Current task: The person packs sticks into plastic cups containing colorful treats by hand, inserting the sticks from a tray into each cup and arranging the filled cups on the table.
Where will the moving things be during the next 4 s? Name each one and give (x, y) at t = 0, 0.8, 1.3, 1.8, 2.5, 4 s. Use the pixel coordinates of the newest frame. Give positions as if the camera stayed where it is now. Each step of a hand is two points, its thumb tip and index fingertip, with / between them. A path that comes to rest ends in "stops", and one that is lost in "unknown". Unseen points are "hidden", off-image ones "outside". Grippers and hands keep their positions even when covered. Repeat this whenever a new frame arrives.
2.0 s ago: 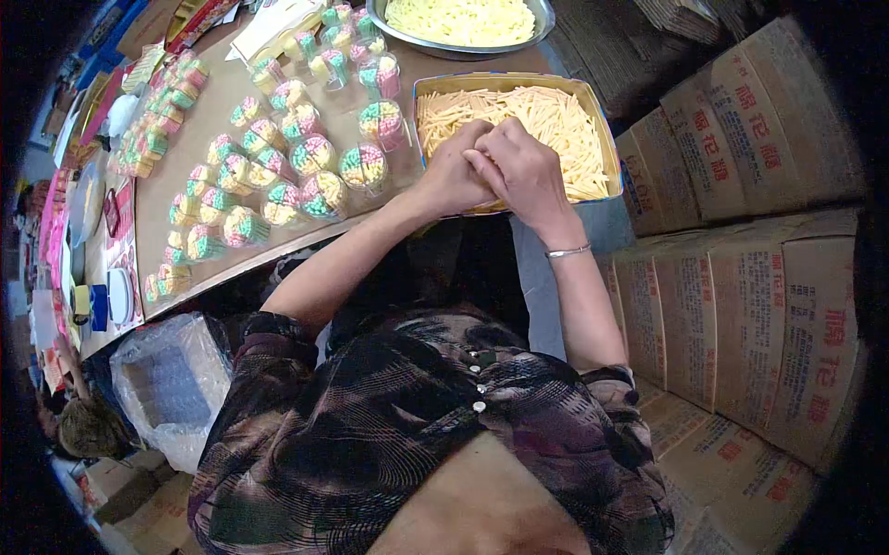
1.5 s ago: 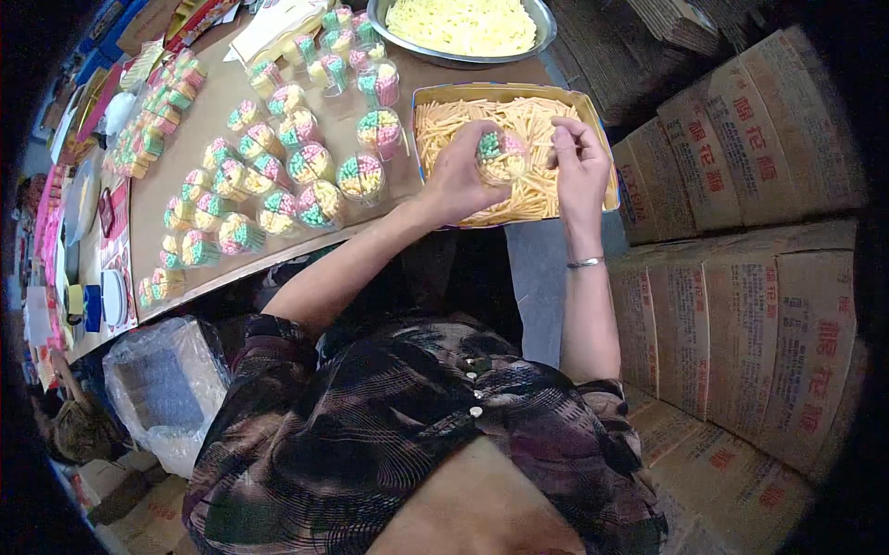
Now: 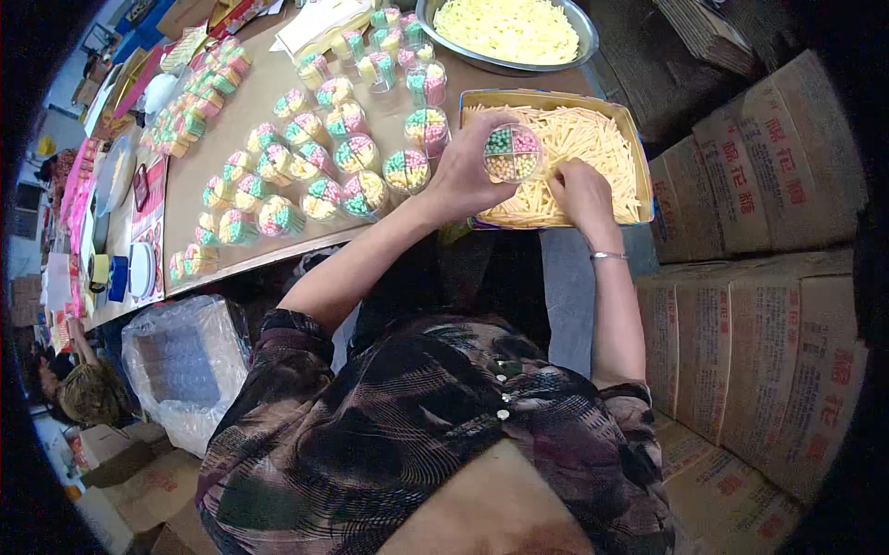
clear cup of colorful sticks: (513, 153) (528, 154) (522, 153) (410, 77) (388, 117) (388, 117)
left hand: (512, 172)/(515, 121) (525, 177)/(528, 129) (522, 175)/(522, 128) (425, 96)/(395, 57) (575, 154)/(541, 130) (558, 156)/(548, 126)
right hand: (561, 181)/(564, 179) (555, 181)/(554, 169) (538, 175)/(528, 143) (592, 175)/(588, 159) (618, 171)/(624, 162) (593, 134)/(593, 145)

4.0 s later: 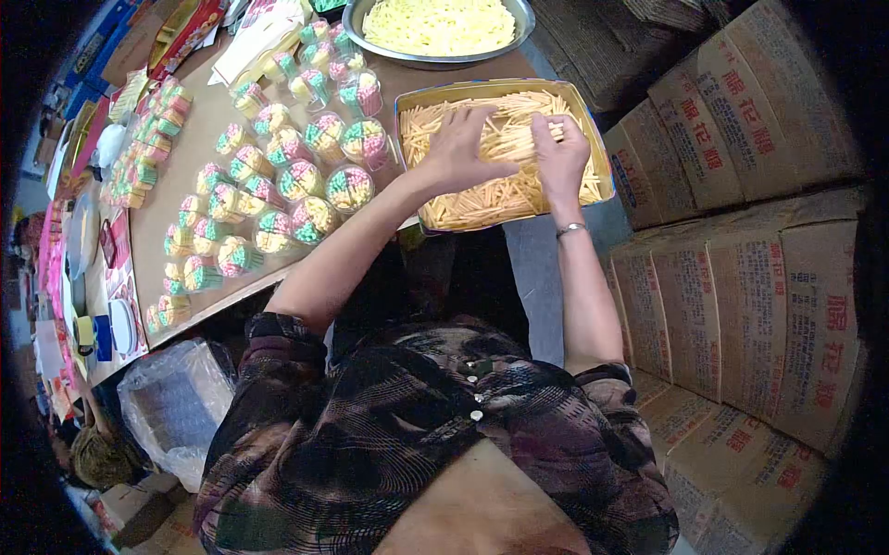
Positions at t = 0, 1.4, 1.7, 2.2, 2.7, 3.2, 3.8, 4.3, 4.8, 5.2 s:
clear cup of colorful sticks: (361, 94) (361, 94) (361, 94) (361, 94) (358, 72) (499, 170) (509, 162) (517, 161) stops
bunch of orange sticks: (542, 135) (511, 129) (515, 133) (513, 139) (529, 149) (539, 129) (538, 147) (541, 131) hidden hidden
left hand: (502, 148)/(487, 118) (487, 100)/(495, 118) (491, 112)/(501, 131) (471, 94)/(451, 84) (376, 82)/(344, 56) (510, 185)/(504, 133) (515, 184)/(513, 130) (514, 190)/(530, 137) (521, 188)/(528, 142) unknown
right hand: (535, 118)/(538, 129) (515, 114)/(511, 119) (533, 113)/(524, 123) (520, 115)/(516, 130) (542, 123)/(538, 136) (554, 108)/(554, 122) (531, 127)/(543, 134) (521, 129)/(541, 127) (522, 125)/(532, 116) (536, 114)/(539, 104)

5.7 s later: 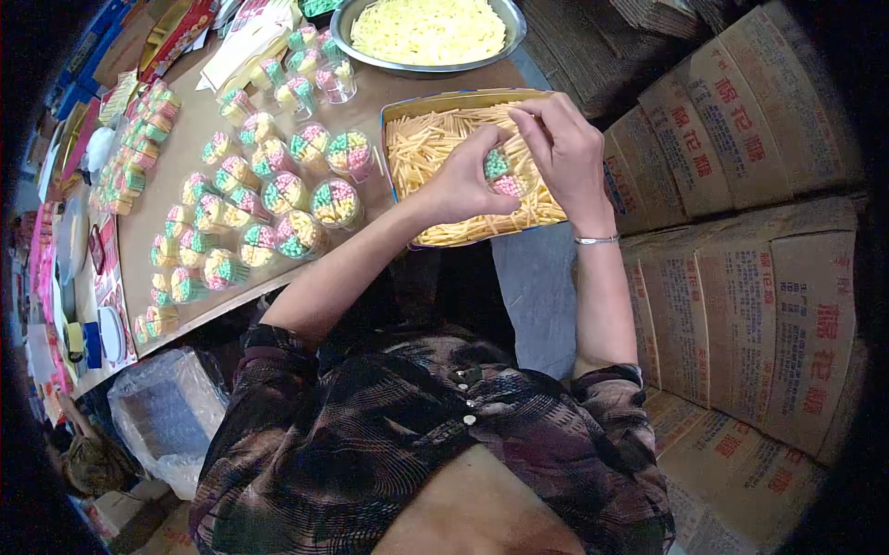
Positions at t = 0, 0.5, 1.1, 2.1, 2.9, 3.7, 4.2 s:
clear cup of colorful sticks: (507, 171) (480, 154) hidden (437, 154) stops
small bunch of orange sticks: hidden hidden (517, 154) (516, 157) (545, 203) (517, 183) (514, 158)
left hand: (507, 198)/(511, 146) (494, 180)/(488, 130) (487, 150)/(482, 103) (506, 122)/(505, 130) (533, 167)/(528, 182) (504, 162)/(503, 172) (495, 144)/(499, 150)
right hand: (521, 119)/(522, 115) (530, 139)/(534, 142) (534, 160)/(530, 152) (637, 274)/(642, 182) (789, 52)/(771, 53) unknown

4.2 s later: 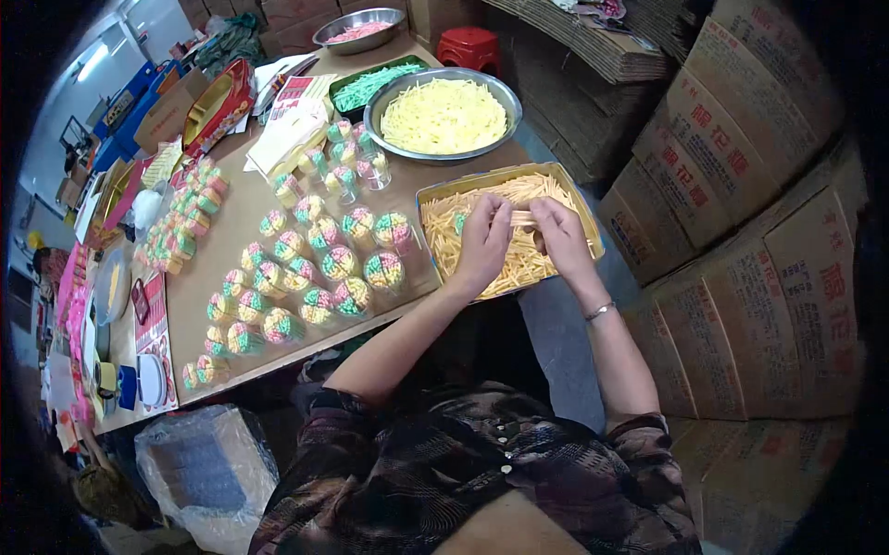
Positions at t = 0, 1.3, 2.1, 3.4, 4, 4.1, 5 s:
clear cup of colorful sticks: (463, 223) (479, 220) (500, 231) (479, 238) hidden hidden (482, 237)
left hand: (507, 209)/(510, 213) (491, 235)/(478, 194) (513, 251)/(498, 202) (489, 244)/(475, 207) (514, 231)/(518, 225) (512, 233)/(515, 229) (494, 255)/(479, 216)
right hand: (533, 214)/(521, 212) (538, 232)/(533, 225) (532, 227)/(520, 213) (532, 229)/(534, 230) (524, 238)/(522, 238) (521, 247)/(514, 241) (539, 222)/(534, 214)

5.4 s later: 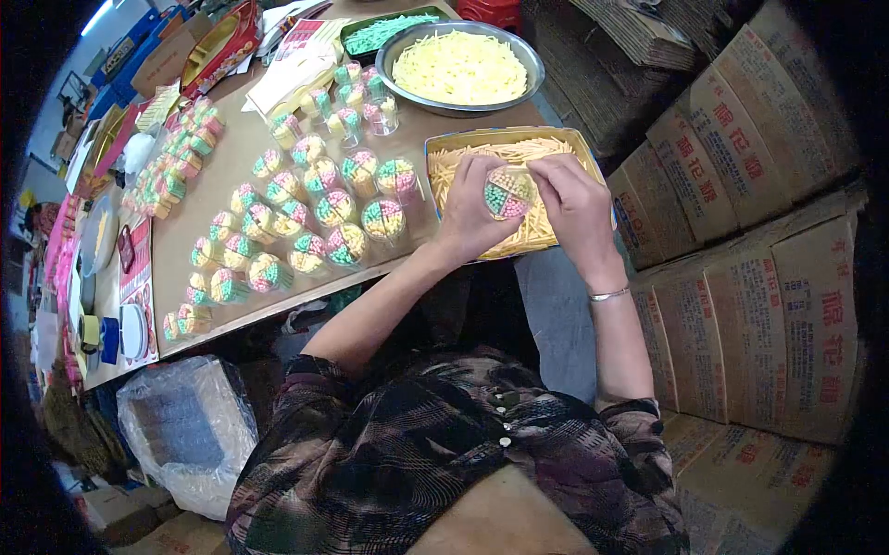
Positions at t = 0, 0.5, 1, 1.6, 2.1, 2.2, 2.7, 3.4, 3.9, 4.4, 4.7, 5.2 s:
clear cup of colorful sticks: (508, 194) (501, 191) (488, 189) (249, 133) (241, 170) stops
bunch of orange sticks: hidden hidden hidden hidden hidden hidden hidden (533, 182) (543, 175) (554, 165) (539, 163) (567, 163)
left hand: (514, 212)/(503, 168) (514, 210)/(501, 166) (500, 209)/(484, 165) (277, 125)/(243, 121) (246, 150)/(227, 150) (323, 137)/(312, 120) (515, 210)/(503, 182) (521, 201)/(518, 181) (533, 194)/(520, 131) (512, 149)/(515, 152) (528, 147)/(529, 156) (524, 179)/(519, 170)
right hand: (540, 182)/(533, 166) (505, 211)/(510, 162) (488, 215)/(494, 163) (564, 195)/(558, 188) (567, 210)/(562, 208) (564, 206)/(558, 205) (568, 206)/(562, 204) (544, 173)/(534, 173) (534, 172)/(535, 176) (548, 159)/(545, 161) (542, 148)/(533, 154) (572, 146)/(563, 151)

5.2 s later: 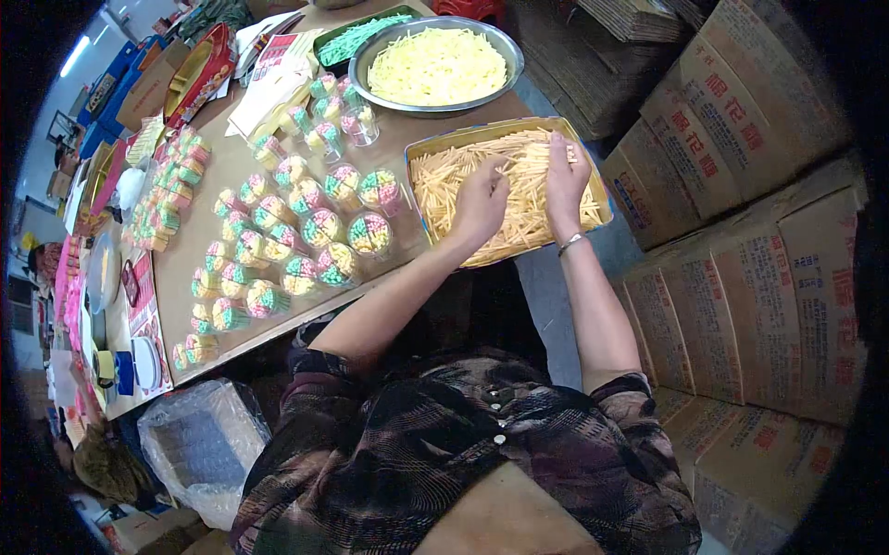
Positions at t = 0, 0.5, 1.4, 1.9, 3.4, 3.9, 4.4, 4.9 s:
clear cup of colorful sticks: (269, 151) (269, 151) (269, 151) (269, 151) (391, 163) (504, 222) stops
bunch of orange sticks: (553, 157) (515, 156) (504, 158) (504, 156) (505, 177) (525, 190) (520, 210) (509, 183)
left hand: (508, 179)/(504, 169) (503, 143)/(504, 148) (491, 142)/(494, 155) (482, 134)/(488, 148) (408, 189)/(389, 134) (511, 245)/(502, 189) (511, 242)/(503, 190) (506, 245)/(502, 182)
right hand: (557, 137)/(548, 144) (518, 145)/(510, 149) (508, 149)/(504, 152) (497, 153)/(496, 152) (509, 143)/(504, 154) (510, 171)/(524, 179) (511, 196)/(523, 204) (489, 175)/(511, 184)

